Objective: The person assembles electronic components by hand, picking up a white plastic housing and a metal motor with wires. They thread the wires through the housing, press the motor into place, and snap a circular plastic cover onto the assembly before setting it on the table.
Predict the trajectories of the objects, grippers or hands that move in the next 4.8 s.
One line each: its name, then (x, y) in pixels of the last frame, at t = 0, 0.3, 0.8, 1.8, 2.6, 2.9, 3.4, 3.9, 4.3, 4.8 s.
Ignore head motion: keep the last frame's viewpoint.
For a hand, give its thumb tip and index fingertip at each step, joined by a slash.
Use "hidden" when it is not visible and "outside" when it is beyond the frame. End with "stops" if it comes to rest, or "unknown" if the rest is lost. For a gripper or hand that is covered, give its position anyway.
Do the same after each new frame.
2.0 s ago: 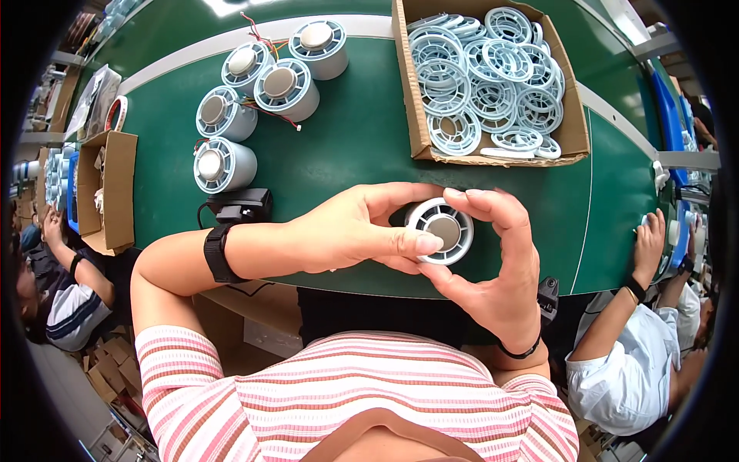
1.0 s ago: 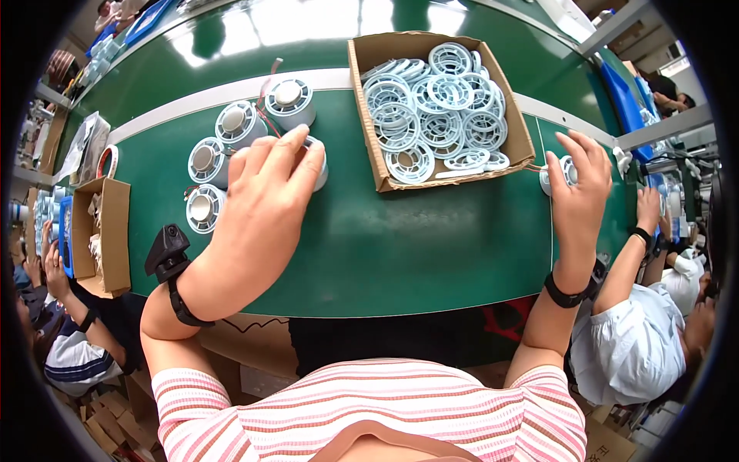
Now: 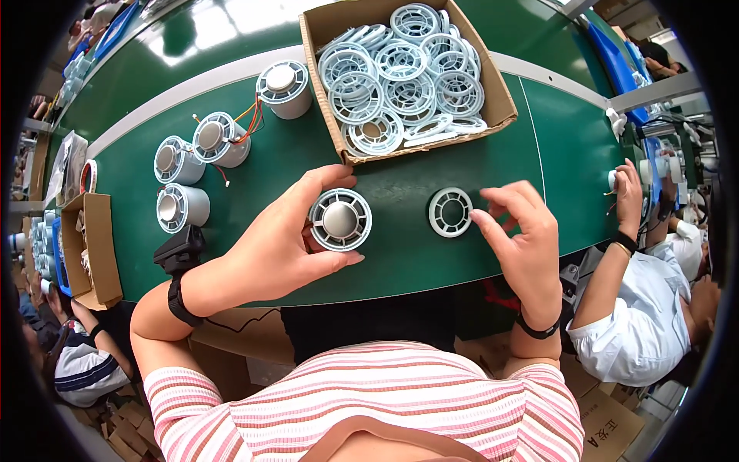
light blue cylindrical motor housing: (339, 219) (362, 229) (380, 235) (396, 239) hidden hidden hidden hidden hidden hidden
light blue cylindrical motor housing: (221, 140) (221, 140) (221, 140) (221, 140) (281, 166) (307, 215) (321, 223) (374, 238) (380, 242) (381, 246)
round spoked plastic cover: (450, 213) (449, 210) (382, 235) (405, 238) hidden hidden hidden hidden hidden hidden
round spoked plastic cover: hidden hidden hidden hidden (411, 64) (439, 128) (432, 200) (374, 239) (385, 241) (386, 246)
left hand: (350, 254)/(352, 177) (359, 271)/(374, 200) (373, 265)/(388, 197) (355, 244)/(367, 201) (290, 175)/(265, 151) (333, 235)/(324, 183) (327, 265)/(335, 192) (371, 272)/(387, 205) (376, 272)/(394, 203) (377, 248)/(394, 215)
right hand: (475, 222)/(479, 191) (446, 239)/(446, 194) (375, 264)/(372, 204) (403, 255)/(383, 214) (434, 75)/(421, 59) (463, 129)/(462, 100) (434, 222)/(439, 178) (383, 270)/(383, 195) (389, 275)/(383, 200) (393, 277)/(381, 213)

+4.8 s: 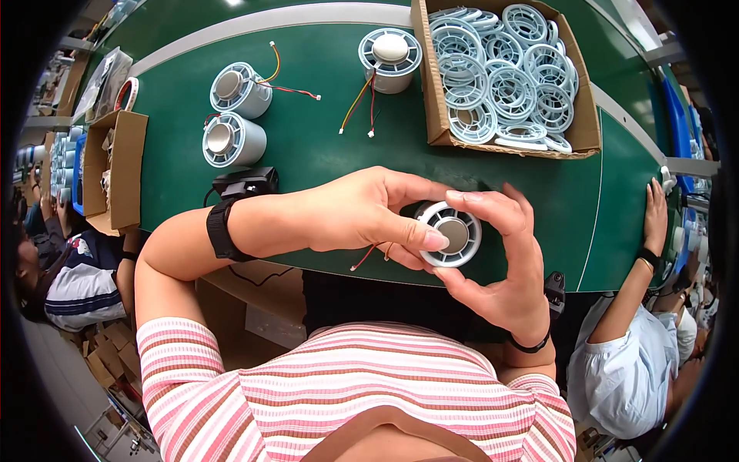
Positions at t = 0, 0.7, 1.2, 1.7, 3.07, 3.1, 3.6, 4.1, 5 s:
light blue cylindrical motor housing: (448, 234) (611, 186) hidden hidden hidden hidden hidden hidden hidden
light blue cylindrical motor housing: (232, 140) (246, 148) (437, 201) (435, 208) (456, 223) (456, 222) (456, 225) (455, 224) (639, 198)
light blue cylindrical motor housing: (389, 59) (389, 59) (389, 59) (389, 59) (389, 59) (389, 59) (389, 59) (389, 59) (420, 185)
round spoked plastic cover: (449, 234) (620, 187) hidden hidden hidden hidden hidden hidden hidden
round spoked plastic cover: hidden hidden (530, 79) (501, 217) (457, 223) (457, 222) (456, 225) (455, 224) hidden
left hand: (446, 236)/(459, 204) (246, 175)/(242, 121) (423, 224)/(454, 167) (433, 247)/(453, 173) (429, 248)/(465, 187) (430, 248)/(466, 187) (436, 253)/(465, 195) (450, 229)/(462, 197) (410, 207)/(451, 176)
right hand: (444, 267)/(460, 202) (603, 191)/(621, 164) (526, 72)/(530, 62) (519, 238)/(517, 229) (442, 253)/(492, 176) (441, 252)/(492, 175) (445, 256)/(483, 187) (435, 250)/(470, 192) (553, 131)/(545, 105)

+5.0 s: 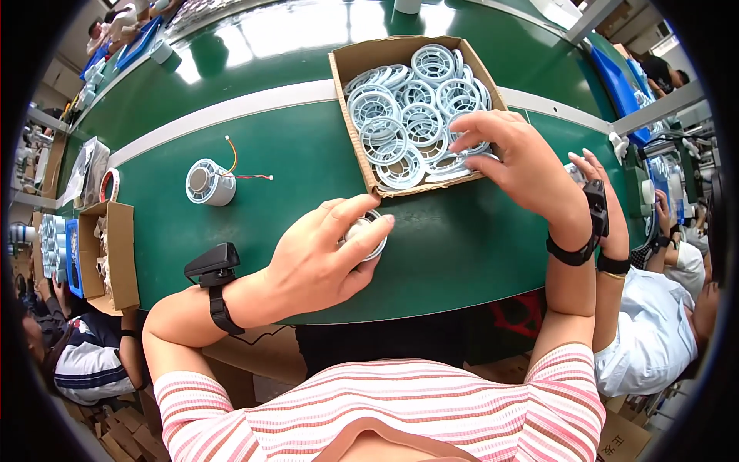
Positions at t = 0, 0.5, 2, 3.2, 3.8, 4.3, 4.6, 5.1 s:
light blue cylindrical motor housing: (364, 234) (368, 251) (402, 268) (554, 162) hidden hidden hidden hidden
light blue cylindrical motor housing: (210, 182) (210, 182) (210, 182) (378, 249) (364, 253) (358, 242) (377, 256) (391, 261)
round spoked plastic cover: (468, 134) (441, 243) (398, 267) hidden hidden hidden hidden hidden
round spoked plastic cover: hidden hidden hidden (451, 105) (468, 130) (447, 246) (447, 242) (391, 262)
left hand: (364, 255)/(387, 220) (370, 266)/(392, 226) (388, 295)/(407, 245) (387, 284)/(405, 257) (372, 276)/(383, 233) (356, 261)/(370, 208) (373, 284)/(386, 223) (389, 282)/(403, 230)
right hand: (476, 151)/(461, 131) (460, 240)/(447, 227) (404, 296)/(395, 240) (442, 115)/(440, 100) (490, 133)/(493, 114) (473, 254)/(475, 222) (441, 274)/(441, 220) (401, 288)/(394, 217)

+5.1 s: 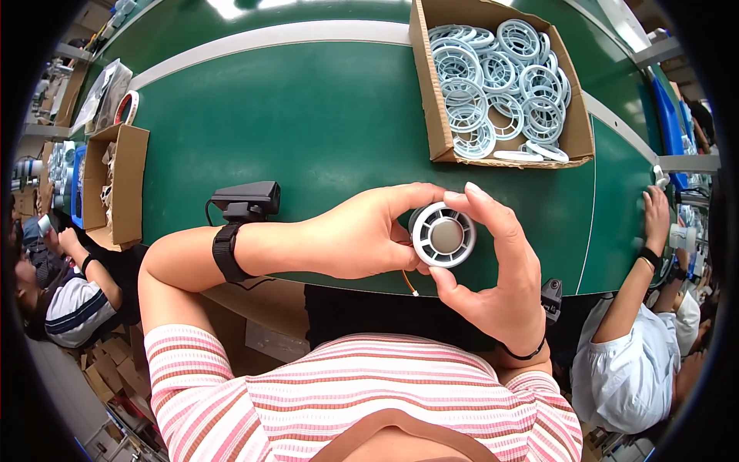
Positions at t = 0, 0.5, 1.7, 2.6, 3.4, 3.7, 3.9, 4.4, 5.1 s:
light blue cylindrical motor housing: (442, 234) (442, 238) (500, 224) hidden hidden hidden hidden hidden hidden
round spoked plastic cover: (443, 236) (442, 238) (508, 225) hidden hidden hidden hidden hidden hidden
left hand: (431, 256)/(454, 201) (422, 263)/(454, 206) (430, 178)/(453, 186) (323, 102)/(333, 231) outside outside outside outside outside
right hand: (443, 265)/(464, 188) (444, 269)/(456, 209) (496, 241)/(522, 193) (530, 218)/(556, 185) (518, 220)/(547, 183) (513, 224)/(541, 189) (515, 225)/(537, 190) (520, 222)/(538, 191) outside

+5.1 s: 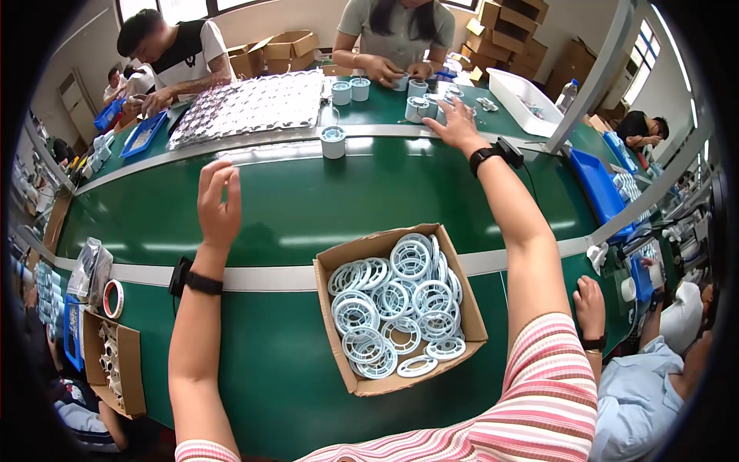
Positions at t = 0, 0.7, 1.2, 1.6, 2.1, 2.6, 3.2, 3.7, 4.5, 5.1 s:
bunch of light blue motor housings: (427, 109) (415, 105) (366, 81) (228, 325) (220, 350) stops
bunch of light blue motor housings: hidden hidden hidden (450, 106) (457, 108) (461, 110) (458, 109) (536, 123) (283, 429) (204, 419)
bunch of small white wired motors: hidden hidden hidden hidden hidden hidden (246, 132) (253, 193) (228, 209) (194, 206)
left hand: (231, 172)/(234, 171) (171, 212)/(178, 202) (178, 205)/(191, 204) (156, 205)/(161, 198) (160, 208)/(167, 202) (153, 218)/(160, 209) (164, 208)/(176, 201) (201, 173)/(247, 170) (213, 193)/(227, 186) (178, 190)/(187, 186)
right hand: (425, 121)/(439, 101) (390, 112)/(411, 96) (358, 106)/(375, 72) (255, 359)/(221, 321) (414, 91)/(424, 77) (437, 111)/(446, 88) (444, 121)/(459, 105) (527, 125)/(542, 110) (319, 442)/(275, 420) (230, 406)/(208, 361)

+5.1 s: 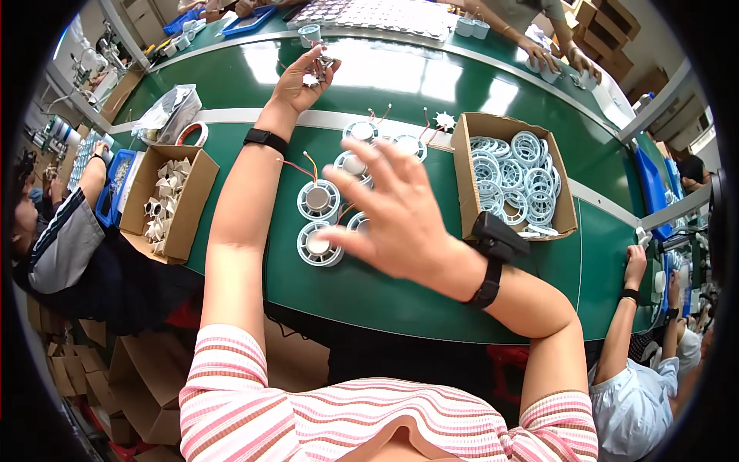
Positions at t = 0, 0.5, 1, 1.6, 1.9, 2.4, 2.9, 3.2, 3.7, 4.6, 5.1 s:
round spoked plastic cover: hidden hidden hidden hidden hidden (505, 188) (514, 281) stops
light blue cylindrical motor housing: (361, 228) (361, 228) (361, 228) (361, 228) (368, 241) (463, 283) (459, 284) (456, 290) (469, 288) (485, 287) (484, 288)
bunch of small white wired motors: (318, 70) (268, 43) (423, 158) (429, 184) stops
small white finned motor with wires: (445, 120) hidden hidden (431, 108) (437, 146) stops
left hand: (314, 48)/(321, 49) (265, 18)/(270, 18) (428, 176)/(431, 148) (390, 188)/(401, 149) (339, 251)/(380, 224) (440, 297)/(464, 265) (451, 312)/(466, 261) (445, 319)/(458, 265) (454, 312)/(463, 269) (468, 310)/(487, 264) (467, 312)/(485, 265)
right hand: (322, 245)/(322, 183) (348, 172)/(360, 135) (446, 134)/(446, 130) (448, 82)/(448, 80) (473, 135)/(469, 126) (510, 194)/(511, 180) (509, 308)/(511, 292) (502, 306)/(505, 276) (511, 297)/(510, 270) (510, 300)/(518, 268) unknown

